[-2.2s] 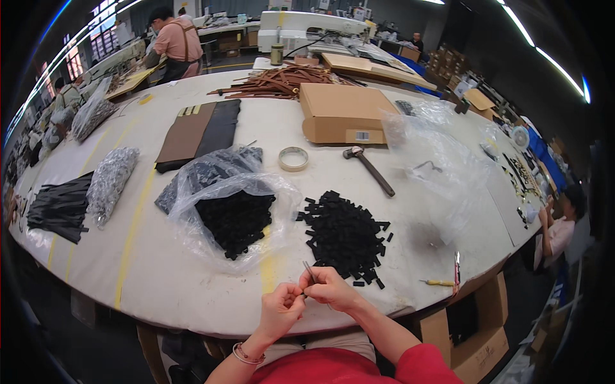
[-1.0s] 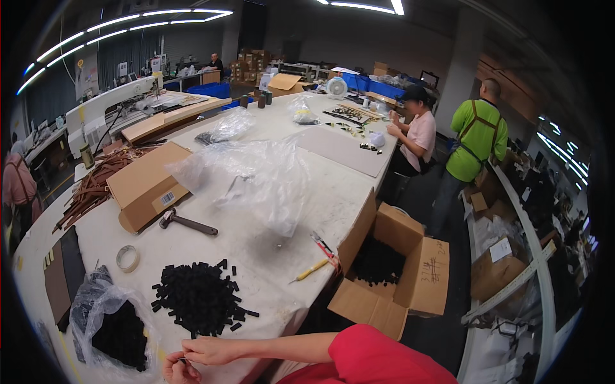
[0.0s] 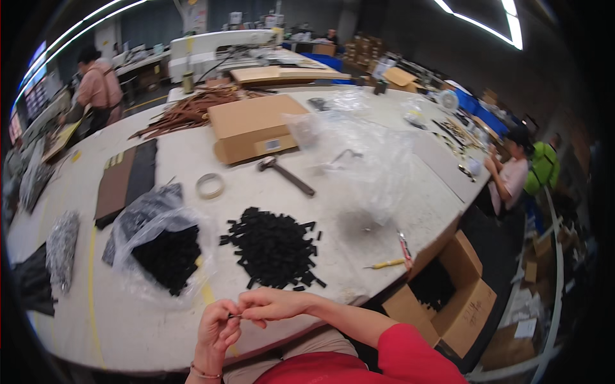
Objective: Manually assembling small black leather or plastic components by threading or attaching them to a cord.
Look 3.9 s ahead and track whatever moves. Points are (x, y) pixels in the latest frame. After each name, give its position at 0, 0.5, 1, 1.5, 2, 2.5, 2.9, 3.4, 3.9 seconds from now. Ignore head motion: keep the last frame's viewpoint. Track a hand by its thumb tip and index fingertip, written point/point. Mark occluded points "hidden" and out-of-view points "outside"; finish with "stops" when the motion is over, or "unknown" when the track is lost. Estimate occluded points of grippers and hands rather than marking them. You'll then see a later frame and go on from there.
metal tweezers: (238, 315) (245, 318) (235, 296) (240, 305) (279, 300) (257, 304) (255, 298) stops
small black loop: (231, 316) (237, 318) (226, 295) (231, 305) hidden hidden hidden hidden hidden
small black loop: hidden hidden hidden hidden (268, 303) (247, 305) stops
left hand: (226, 312)/(232, 311) (232, 318)/(239, 314) (231, 314)/(236, 309) (221, 306)/(231, 310) (205, 295)/(214, 292) (246, 304)/(247, 306) (239, 304)/(247, 308) stops
right hand: (245, 314)/(247, 317) (250, 318)/(255, 319) (237, 298)/(241, 297) (245, 305)/(241, 300) (278, 303)/(281, 293) (253, 309)/(252, 302) (248, 308)/(245, 302) (244, 308)/(246, 305) (249, 308)/(250, 306)

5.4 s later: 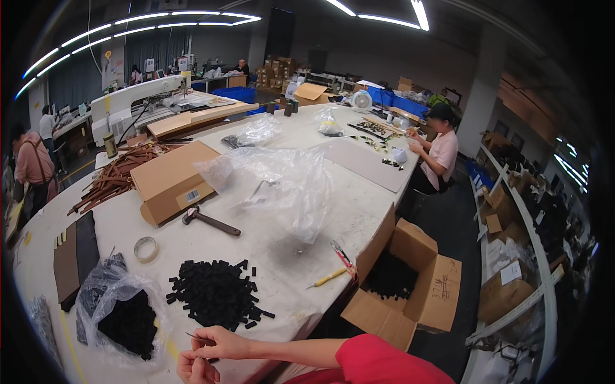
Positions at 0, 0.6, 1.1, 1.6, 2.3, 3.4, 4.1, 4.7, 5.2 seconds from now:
metal tweezers: (199, 338) (204, 347) (203, 338) (210, 357) (203, 355) (225, 358) (211, 343) (214, 343) (215, 364)
small black loop: hidden hidden hidden hidden hidden (218, 360) (202, 354) (204, 351) (206, 360)
left hand: (196, 356)/(200, 356) (203, 363)/(205, 363) (205, 355)/(202, 354) (199, 363)/(200, 357) (202, 364)/(200, 359) (169, 355)/(176, 352) (197, 358)/(204, 362) (205, 358)/(205, 359) (199, 359)/(202, 361)
right hand: (196, 353)/(202, 351) (215, 365)/(215, 358) (206, 351)/(207, 345) (213, 360)/(215, 360) (206, 357)/(208, 353) (226, 360)/(224, 353) (207, 357)/(206, 354) (208, 353)/(210, 352) (211, 360)/(206, 355)

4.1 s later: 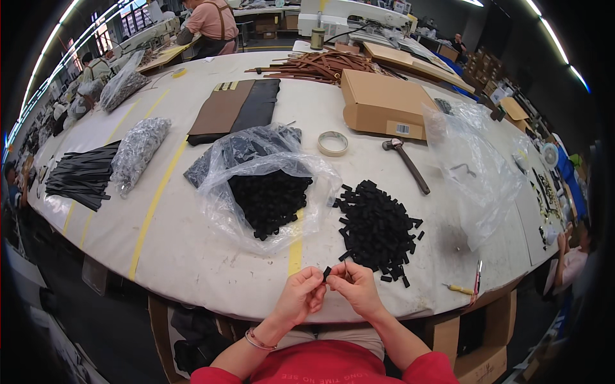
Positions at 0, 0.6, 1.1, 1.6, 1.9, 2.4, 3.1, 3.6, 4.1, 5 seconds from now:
metal tweezers: (346, 271) (346, 271) (330, 290) (346, 288) (336, 297) (346, 283) (335, 279) (324, 282) (325, 290) (327, 274)
small black loop: (327, 273) (330, 272) (327, 281) (328, 279) (325, 281) (329, 292) (318, 278) (315, 279) (317, 288) (318, 274)
left hand: (318, 273)/(320, 280) (326, 278)/(324, 279) (322, 276)/(322, 279) (323, 279)/(324, 280) (323, 282)/(322, 282) (325, 294)/(322, 292) (315, 275)/(320, 268) (310, 280)/(318, 275) (312, 286)/(321, 284) (308, 268)/(319, 277)
right hand: (329, 279)/(330, 275) (332, 276)/(333, 275) (330, 284)/(332, 278) (333, 277)/(335, 277) (330, 281)/(331, 276) (333, 290)/(334, 288) (328, 278)/(331, 274) (327, 291)/(327, 292) (330, 294)/(332, 294) (331, 278)/(328, 272)

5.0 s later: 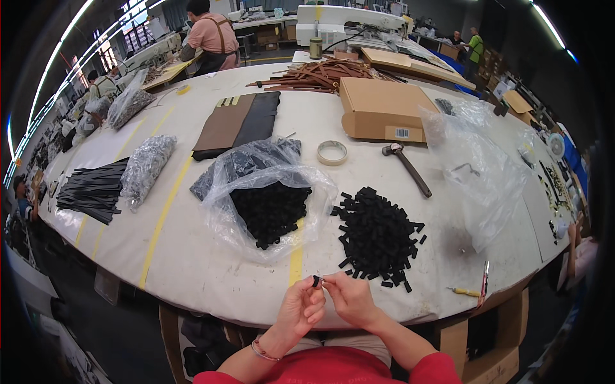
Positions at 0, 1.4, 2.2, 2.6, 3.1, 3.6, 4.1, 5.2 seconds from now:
metal tweezers: (325, 280) (346, 279) hidden hidden hidden (352, 261) hidden hidden
small black loop: hidden (333, 285) hidden hidden hidden hidden (325, 279) (332, 298)
left hand: (306, 275)/(317, 284) (327, 281)/(329, 283) (334, 269)/(333, 273) (331, 276)/(332, 279) (334, 293)/(329, 293) (325, 284)/(319, 284) (317, 282)/(323, 277) (319, 297)/(327, 297)
right hand: (329, 284)/(326, 279) (338, 288)/(338, 288) (352, 264)/(350, 265) (342, 267)/(341, 264) (341, 285)/(342, 278) (337, 270)/(342, 270) (331, 278)/(337, 279) (343, 298)/(344, 296)

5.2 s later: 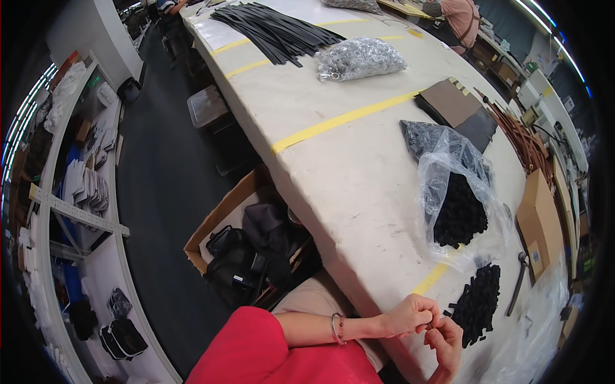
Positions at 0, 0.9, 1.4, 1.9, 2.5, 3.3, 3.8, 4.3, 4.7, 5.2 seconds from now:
metal tweezers: hidden hidden (437, 306) (439, 312) (436, 305) (434, 306) (442, 317) (442, 320) stops
small black loop: (430, 324) (440, 292) (435, 300) (435, 303) (433, 298) (431, 296) (430, 300) (434, 312) (430, 317) (431, 311)
left hand: (428, 317)/(435, 323) (433, 315)/(442, 313) (431, 295)/(434, 309) (433, 296)/(431, 311) (430, 295)/(428, 304) (427, 300)/(429, 292) (430, 294)/(430, 294) (429, 314)/(434, 308) (426, 319)/(427, 313) (423, 322)/(424, 317)
right hand: (431, 330)/(432, 330) (439, 301)/(439, 300) (431, 311)/(438, 305) (435, 314)/(441, 307) (434, 313)/(438, 305) (431, 309)/(433, 305) (431, 315)/(435, 307) (436, 314)/(434, 314) (433, 318)/(430, 317) (432, 314)/(432, 312)

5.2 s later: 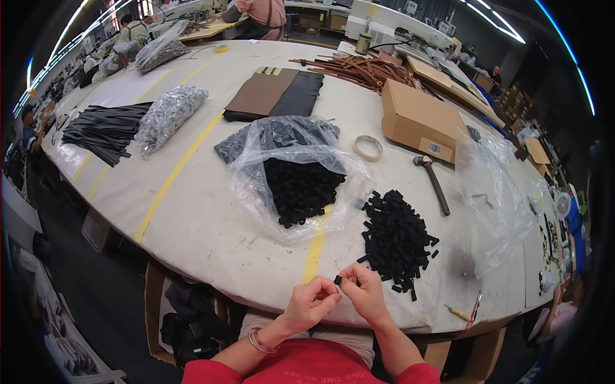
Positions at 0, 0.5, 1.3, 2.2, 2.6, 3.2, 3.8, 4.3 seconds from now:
metal tweezers: (357, 282) (352, 286) (362, 291) (354, 294) (356, 291) (357, 290) (359, 293) (414, 280)
left hand: (336, 295)/(333, 291) (332, 284)/(329, 276) (335, 287)/(334, 282) (195, 216)/(190, 205) (204, 296)/(198, 294) (226, 298)/(225, 298) (234, 301)/(230, 304) (200, 313)/(195, 312)
right hand: (341, 282)/(340, 280) (338, 282)/(338, 281) (348, 286)/(347, 284) (344, 288)/(342, 282) (352, 288)/(349, 283) (353, 286)/(350, 283) (355, 290)/(351, 283) (406, 273)/(404, 271)

